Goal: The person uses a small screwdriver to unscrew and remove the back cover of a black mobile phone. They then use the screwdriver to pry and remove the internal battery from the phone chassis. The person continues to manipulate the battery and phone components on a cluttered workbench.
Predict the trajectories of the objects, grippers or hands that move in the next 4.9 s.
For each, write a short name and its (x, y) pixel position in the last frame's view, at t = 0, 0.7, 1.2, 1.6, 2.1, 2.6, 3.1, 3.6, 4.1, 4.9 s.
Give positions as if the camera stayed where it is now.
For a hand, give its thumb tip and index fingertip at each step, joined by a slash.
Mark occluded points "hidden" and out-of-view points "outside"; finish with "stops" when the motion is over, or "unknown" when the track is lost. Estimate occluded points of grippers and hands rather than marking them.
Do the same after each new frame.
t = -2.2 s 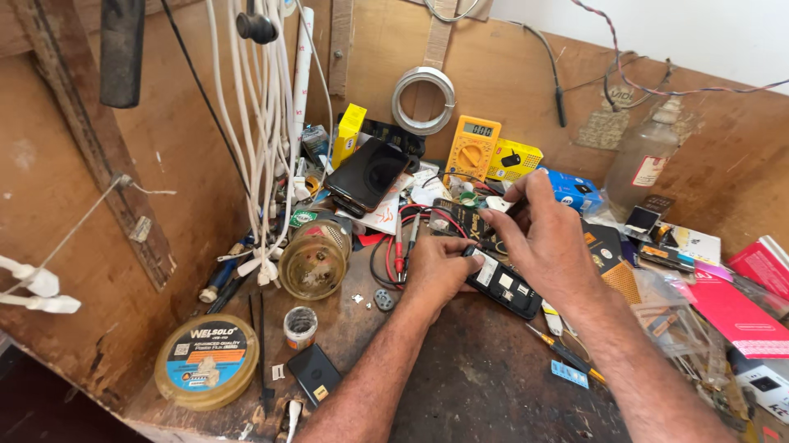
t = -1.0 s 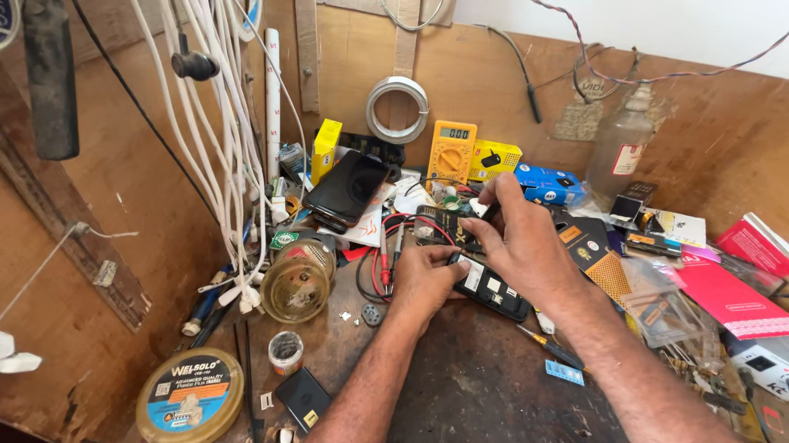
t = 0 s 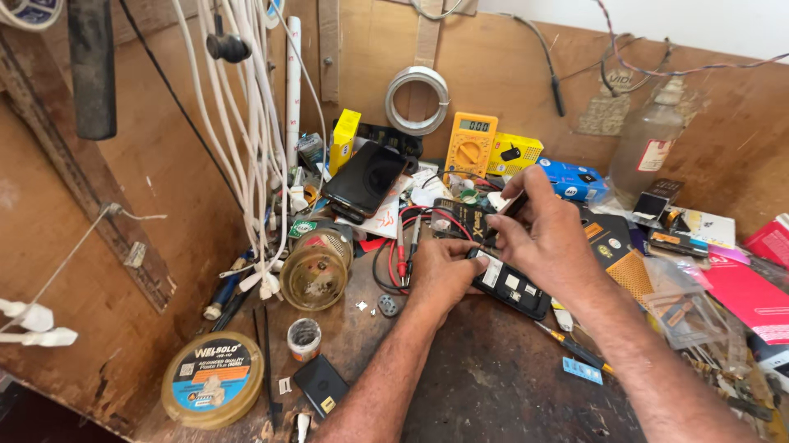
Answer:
left hand: (485, 260)/(483, 250) (484, 258)/(483, 251) (486, 260)/(487, 253) (486, 262)/(488, 255) (459, 223)/(454, 213) (508, 275)/(514, 265) (484, 252)/(490, 238) (473, 239)/(470, 227) (479, 251)/(481, 247) (464, 236)/(483, 231)
right hand: (490, 219)/(510, 200) (494, 218)/(508, 194) (495, 221)/(513, 201) (502, 220)/(520, 202) (653, 181)/(649, 185) (529, 245)/(525, 259) (539, 273)/(534, 261) (528, 272)/(535, 271) (492, 289)/(506, 283) (516, 285)/(521, 267)

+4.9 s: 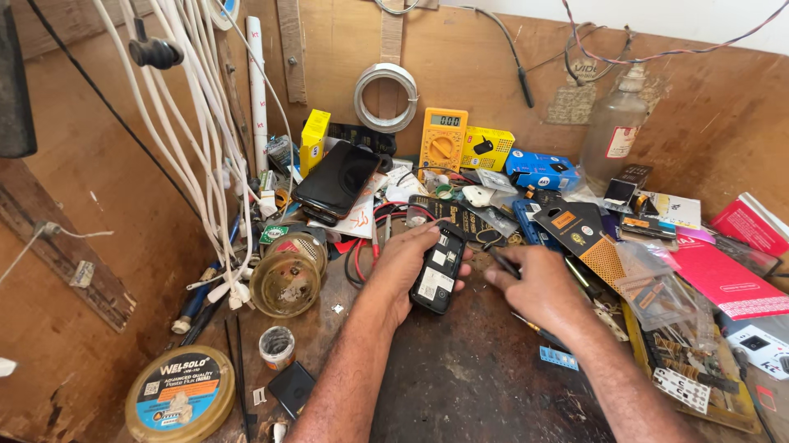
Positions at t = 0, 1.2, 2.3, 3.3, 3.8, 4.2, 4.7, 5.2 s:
left hand: (435, 230)/(454, 223) (458, 250)/(467, 242) (460, 256)/(465, 248) (456, 254)/(455, 242) (451, 245)/(450, 236) stops
right hand: (489, 275)/(495, 256) (469, 223)/(469, 230) (473, 224)/(469, 227) (510, 216)/(527, 193) (502, 202)/(517, 179) (499, 210)/(514, 187) (497, 211)/(512, 190) (492, 211)/(507, 192)

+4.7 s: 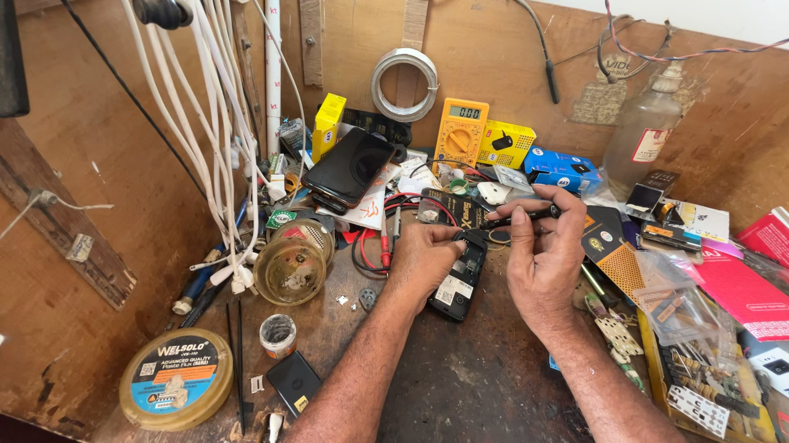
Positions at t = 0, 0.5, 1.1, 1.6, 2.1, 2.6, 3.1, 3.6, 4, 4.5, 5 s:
right hand: (517, 211)/(535, 190) (512, 211)/(530, 191) (480, 194)/(505, 180) (480, 196)/(500, 179) (482, 203)/(494, 183) (481, 203)/(499, 186) (478, 201)/(498, 175) (477, 195)/(495, 174) (476, 200)/(493, 176) (471, 197)/(498, 179) (471, 201)/(497, 183)

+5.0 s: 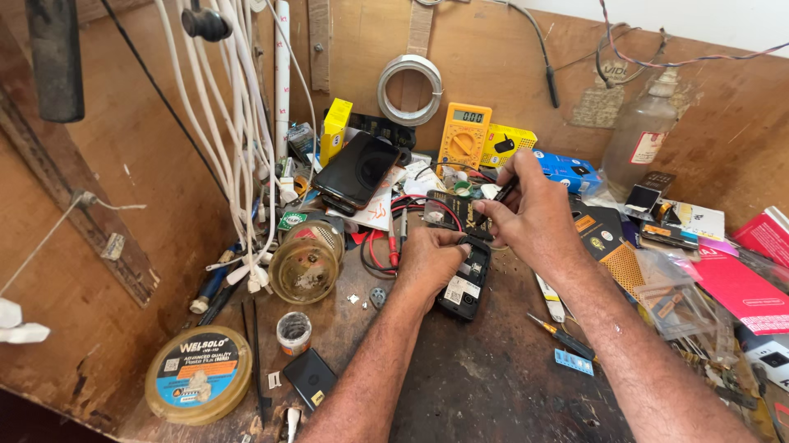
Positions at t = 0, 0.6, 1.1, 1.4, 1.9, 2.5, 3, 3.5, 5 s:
left hand: (470, 249)/(473, 242) (468, 248)/(471, 242) (469, 249)/(471, 241) (465, 248)/(464, 234) (468, 240)/(457, 240) (471, 242)/(459, 243) (470, 241)/(463, 223) (472, 237)/(469, 236) (460, 246)/(471, 240)
right hand: (480, 204)/(505, 186) (477, 201)/(504, 184) (474, 196)/(504, 183) (516, 181)/(542, 154) (496, 287)/(497, 278) (501, 278)/(503, 261) (506, 225)/(503, 230) (494, 219)/(493, 222) (455, 229)/(457, 227)

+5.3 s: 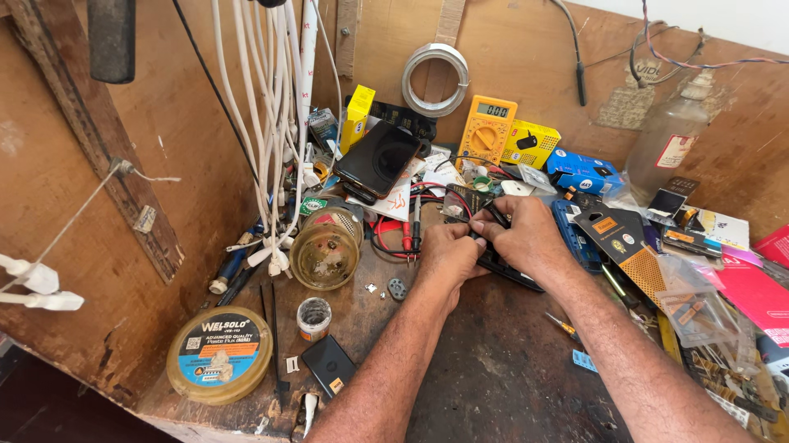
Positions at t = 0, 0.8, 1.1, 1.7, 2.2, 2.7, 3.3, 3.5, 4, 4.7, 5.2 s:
left hand: (482, 241)/(493, 237) (482, 239)/(488, 229) stops
right hand: (477, 224)/(482, 222) (524, 200)/(529, 189) (539, 200)/(555, 183) (527, 210)/(540, 191) (524, 210)/(538, 193) (522, 206)/(535, 190) (523, 204)/(544, 190) (522, 205)/(541, 191) (519, 207)/(538, 192) (502, 200)/(526, 194) (497, 194)/(509, 176)

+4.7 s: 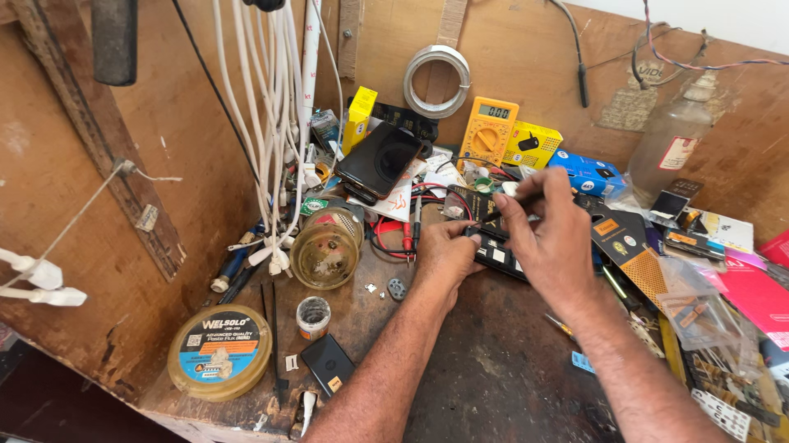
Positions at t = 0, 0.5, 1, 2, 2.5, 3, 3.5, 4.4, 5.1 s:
right hand: (503, 200)/(527, 195) (498, 195)/(510, 177) (490, 192)/(511, 169) (487, 189)/(514, 171) (488, 192)/(505, 168) (487, 191)/(502, 168) (484, 193)/(505, 173) (482, 196)/(501, 177) (498, 189)/(529, 169)

